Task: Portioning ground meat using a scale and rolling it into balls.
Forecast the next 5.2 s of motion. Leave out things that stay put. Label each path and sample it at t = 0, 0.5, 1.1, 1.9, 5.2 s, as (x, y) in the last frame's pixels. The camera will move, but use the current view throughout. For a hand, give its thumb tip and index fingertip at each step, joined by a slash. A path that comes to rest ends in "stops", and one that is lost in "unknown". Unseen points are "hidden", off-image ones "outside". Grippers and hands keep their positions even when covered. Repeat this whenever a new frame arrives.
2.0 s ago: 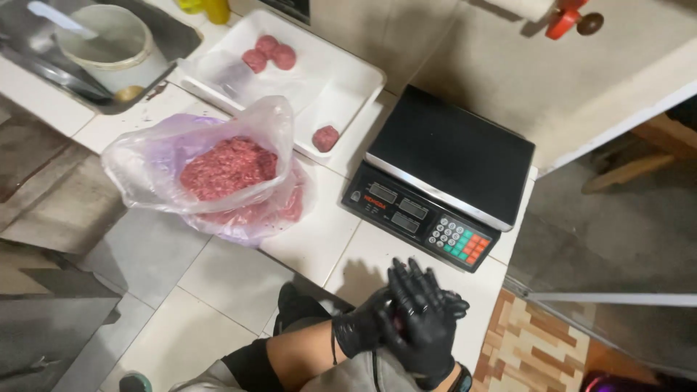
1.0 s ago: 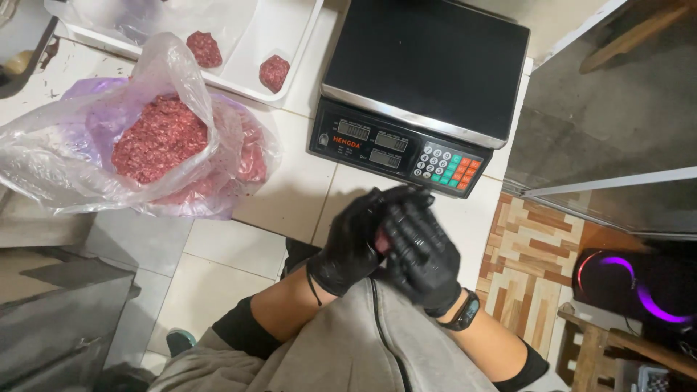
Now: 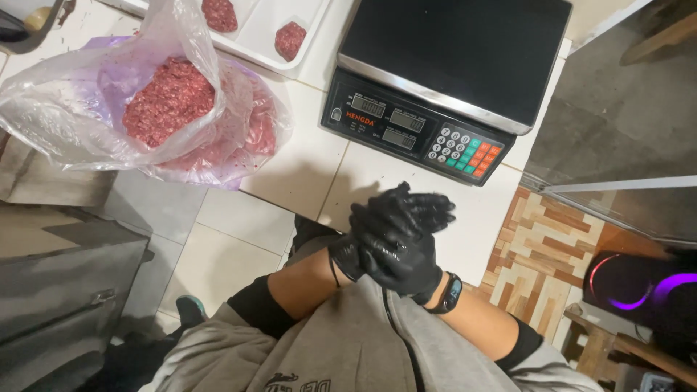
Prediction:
ground meat ball: hidden hidden (402, 228) (380, 240) (458, 356)
left hand: (384, 200)/(416, 199) (380, 205)/(405, 196) (383, 184)/(425, 186) (384, 204)/(411, 203) (461, 352)/(452, 381)
right hand: (379, 237)/(367, 210) (366, 239)/(361, 202) (363, 256)/(351, 228) (371, 235)/(370, 202) (473, 367)/(499, 357)

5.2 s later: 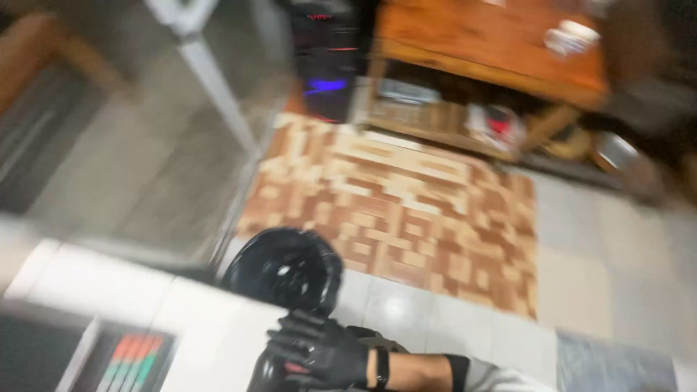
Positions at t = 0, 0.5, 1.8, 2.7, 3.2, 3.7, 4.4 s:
ground meat ball: (295, 368) outside outside outside stops
left hand: (296, 357)/(323, 364) outside unknown
right hand: (292, 367)/(276, 346) outside unknown

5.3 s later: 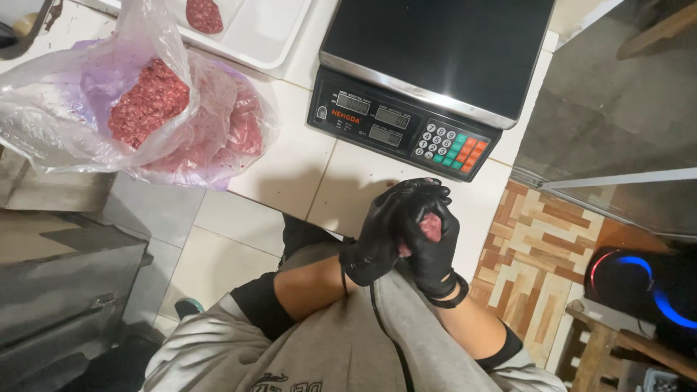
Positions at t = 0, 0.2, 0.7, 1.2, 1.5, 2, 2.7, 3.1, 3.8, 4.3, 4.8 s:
ground meat ball: (428, 229) (397, 233) (405, 245) (414, 246) (401, 231) (404, 245) (394, 236) (396, 230) (386, 245) (394, 236) (402, 226)
left hand: (400, 193)/(433, 190) (409, 195)/(442, 185) (401, 203)/(418, 178) (400, 197)/(440, 184) (382, 184)/(426, 176) (407, 194)/(427, 175) (388, 182)/(433, 179) (391, 186)/(431, 178) (389, 184)/(428, 178) (403, 204)/(427, 202) (406, 210)/(426, 217)
right hand: (396, 226)/(405, 223) (380, 229)/(399, 209) (384, 235)/(406, 215) (390, 236)/(404, 226) (378, 238)/(399, 209) (383, 236)/(408, 210) (373, 243)/(391, 210) (380, 243)/(396, 208) (381, 230)/(383, 204) (382, 248)/(380, 218) (396, 243)/(393, 211)

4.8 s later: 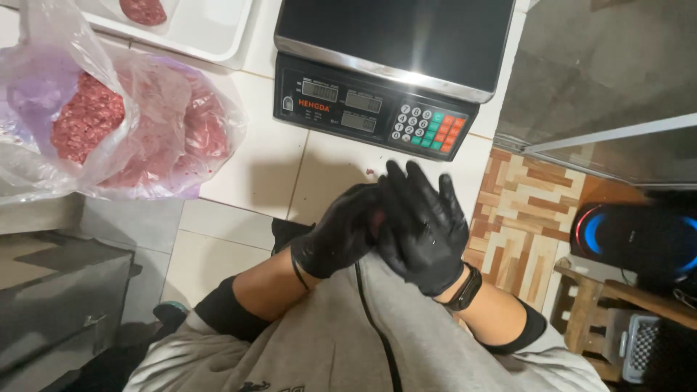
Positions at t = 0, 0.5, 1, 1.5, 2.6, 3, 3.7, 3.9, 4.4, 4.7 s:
ground meat ball: (377, 221) hidden hidden hidden (382, 223) (382, 231) (347, 219) (346, 214) (344, 203) (314, 184)
left hand: (382, 202)/(403, 208) (380, 188)/(414, 193) (459, 197)/(457, 182) (405, 186)/(426, 181) (365, 185)/(408, 184) (362, 188)/(396, 187) (376, 199)/(393, 208) (361, 187)/(397, 192) (342, 171)/(376, 173) (333, 184)/(363, 171)
right hand: (371, 240)/(364, 207) (379, 239)/(368, 204) (384, 224)/(382, 191) (382, 241)/(375, 214) (378, 257)/(364, 240) (364, 264)/(344, 243) (361, 232)/(350, 207) (355, 238)/(340, 219) (388, 206)/(367, 163) (314, 231)/(311, 188)

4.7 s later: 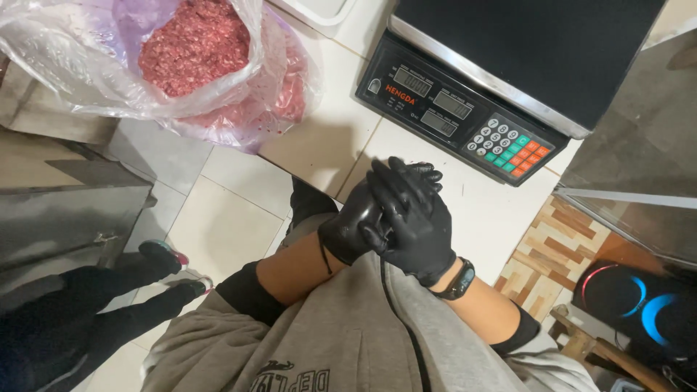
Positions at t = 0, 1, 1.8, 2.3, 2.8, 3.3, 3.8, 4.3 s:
ground meat ball: (388, 174) (323, 94) outside outside outside stops
ground meat ball: outside outside outside outside outside outside (332, 63) (457, 184)
left hand: (385, 174)/(418, 169) (274, 118)/(306, 108) (194, 214)/(224, 209) (44, 115)/(100, 118) (68, 135)/(110, 126) (89, 149)/(131, 145) (218, 79)/(268, 73) (448, 135)/(467, 126)
right hand: (376, 217)/(384, 173) (367, 48)/(340, 46) outside outside outside outside (305, 56)/(319, 20) (426, 164)/(435, 167)

